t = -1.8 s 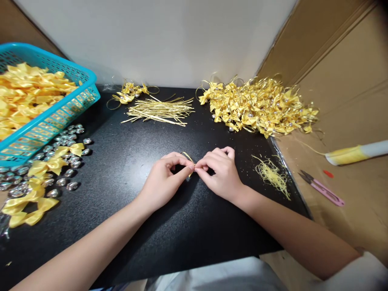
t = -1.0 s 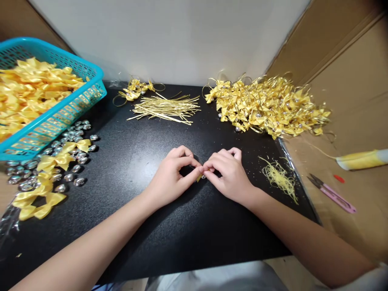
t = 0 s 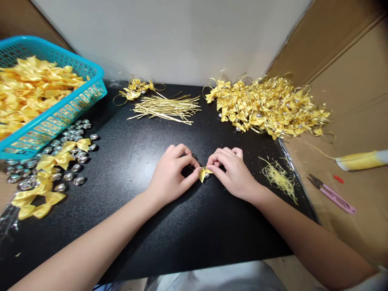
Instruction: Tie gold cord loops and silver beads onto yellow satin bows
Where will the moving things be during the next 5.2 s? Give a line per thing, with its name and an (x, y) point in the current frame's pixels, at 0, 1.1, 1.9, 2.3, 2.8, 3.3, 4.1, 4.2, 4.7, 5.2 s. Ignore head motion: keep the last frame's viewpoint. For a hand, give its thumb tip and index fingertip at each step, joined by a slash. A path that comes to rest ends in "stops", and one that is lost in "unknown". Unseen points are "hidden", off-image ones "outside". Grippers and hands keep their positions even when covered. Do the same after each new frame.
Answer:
yellow satin bow with bead and gold loop: (204, 174) (206, 175) (207, 176) (209, 179) (210, 181) (210, 181) (210, 185) stops
pink thread snips: (332, 194) (332, 194) (332, 194) (332, 194) (332, 194) (332, 194) (331, 189) (332, 189) (229, 186) (230, 183)
left hand: (199, 167)/(198, 168) (203, 167)/(201, 163) (202, 169)/(200, 165) (205, 171)/(200, 167) (205, 174)/(197, 172) (206, 174)/(204, 176) (203, 178)/(206, 175) (204, 179)/(205, 176) (209, 193)/(203, 184) (208, 188)/(203, 183)
right hand: (208, 165)/(210, 170) (207, 163)/(209, 168) (207, 162)/(209, 166) (207, 160)/(209, 165) (209, 158)/(210, 163) (213, 156)/(212, 159) (321, 185)/(328, 191) (324, 185)/(331, 192) (218, 185)/(226, 194) (221, 182)/(230, 193)

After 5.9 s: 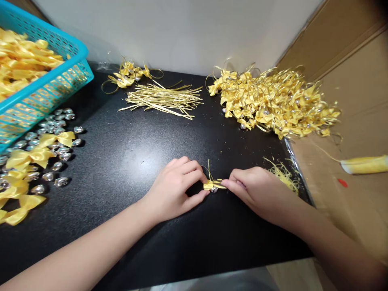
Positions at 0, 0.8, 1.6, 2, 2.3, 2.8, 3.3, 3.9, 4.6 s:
yellow satin bow with bead and gold loop: (213, 186) (214, 186) (215, 186) (214, 188) (214, 188) (214, 188) (214, 188) (221, 196) (216, 198)
pink thread snips: (235, 184) hidden (329, 180) (341, 185) (338, 185) (335, 185) (336, 187) (338, 190) (338, 190)
left hand: (208, 189)/(205, 186) (208, 189)/(206, 187) (207, 187)/(203, 184) (208, 165)/(212, 164) (224, 161)/(217, 163) (215, 161)/(218, 153) (247, 138)/(245, 138) (203, 177)/(198, 180) (221, 187)/(214, 180)
right hand: (223, 180)/(237, 191) (218, 176)/(233, 187) (314, 181)/(319, 179) (325, 179)/(328, 174) (325, 181)/(325, 175) (323, 182)/(319, 175) (304, 184)/(297, 174) (243, 178)/(242, 177) (221, 187)/(215, 191)

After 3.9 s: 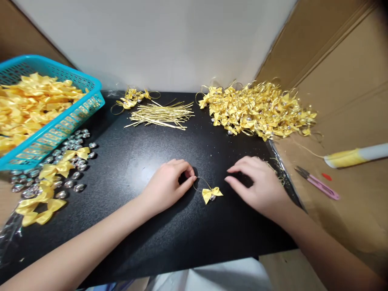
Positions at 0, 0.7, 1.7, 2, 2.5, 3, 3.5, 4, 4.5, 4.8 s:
yellow satin bow with bead and gold loop: (212, 194) (204, 193) (202, 177) (203, 178) (202, 179) (204, 178) (206, 185) (205, 179) stops
left hand: (195, 178)/(192, 181) (207, 183)/(204, 179) (198, 187)/(200, 182) (199, 188)/(201, 184) (197, 186)/(195, 186) (199, 182)/(197, 189) (201, 187)/(198, 194) (199, 190)/(191, 191) (201, 184)/(195, 190) (201, 185)/(195, 191)
right hand: (230, 176)/(230, 176) (208, 184)/(202, 187) (206, 182)/(204, 181) (207, 179)/(207, 183) (209, 177)/(209, 183) (210, 184)/(207, 182) (209, 184)/(218, 194) (211, 178)/(218, 189) (207, 183)/(218, 194) (207, 184)/(218, 193)

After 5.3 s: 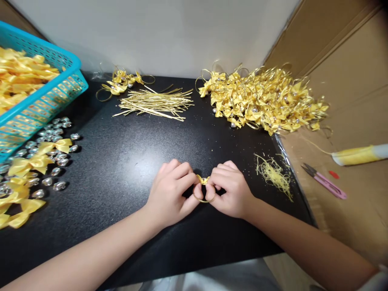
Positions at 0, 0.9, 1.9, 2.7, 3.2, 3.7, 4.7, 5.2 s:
yellow satin bow with bead and gold loop: (204, 181) (205, 182) (205, 182) (205, 184) (206, 182) (220, 168) hidden hidden
left hand: (200, 183)/(194, 189) (202, 185)/(196, 188) (203, 186)/(196, 189) (201, 184)/(197, 191) (204, 188)/(208, 174) (205, 192)/(201, 162) (142, 132)/(138, 129) (172, 166)/(176, 168)
right hand: (206, 184)/(218, 195) (209, 185)/(217, 194) (213, 182)/(217, 192) (214, 185)/(220, 194) (214, 179)/(219, 191) (231, 162)/(233, 175) (267, 107)/(264, 111) (122, 125)/(116, 120)

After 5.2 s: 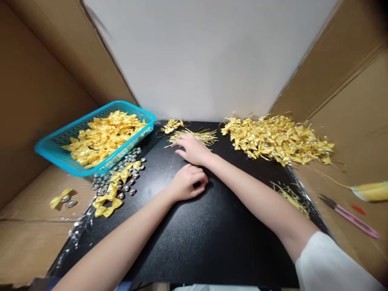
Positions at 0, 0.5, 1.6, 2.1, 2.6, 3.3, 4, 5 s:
plain yellow satin bow: (133, 166) (135, 169) (214, 181) (211, 180) (204, 177) (208, 180) (205, 177) (206, 174)
red needle threader: (358, 209) (358, 209) (358, 209) (358, 209) (358, 209) (358, 209) (358, 209) (287, 202)
left hand: (203, 185)/(205, 186) (208, 188)/(211, 179) (216, 180)/(219, 178) (212, 179)/(210, 179) (205, 178)/(203, 172) (208, 179)/(206, 174) (208, 186)/(208, 182) (208, 181)/(206, 177)
right hand: (174, 153)/(171, 150) (146, 172)/(144, 175) (217, 189)/(221, 189) (223, 188)/(222, 190) (309, 158)/(309, 160) (338, 184)/(340, 190) (243, 185)/(241, 181) (352, 201)/(356, 209)

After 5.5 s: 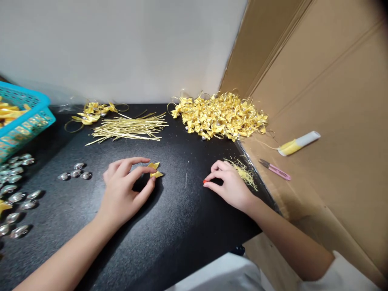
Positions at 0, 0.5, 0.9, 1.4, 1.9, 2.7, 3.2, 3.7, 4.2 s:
spool of yellow thread: (298, 143) (297, 145) (289, 132) (169, 161) (168, 154) (183, 181) (178, 165) (188, 162) (177, 152)
left hand: (154, 178)/(154, 175) (154, 177)/(154, 174) (159, 174)/(158, 167) (174, 175)/(168, 157) (166, 161)/(161, 147) (163, 174)/(168, 168) (177, 172)/(166, 164) (173, 159)/(183, 164) (175, 159)/(176, 164)
right hand: (203, 184)/(204, 183) (282, 150)/(288, 143) (281, 139)/(285, 131) (180, 174)/(183, 160) (185, 183)/(182, 188) (194, 175)/(199, 185) (198, 169)/(201, 176) (198, 164)/(194, 179) (183, 179)/(188, 174)

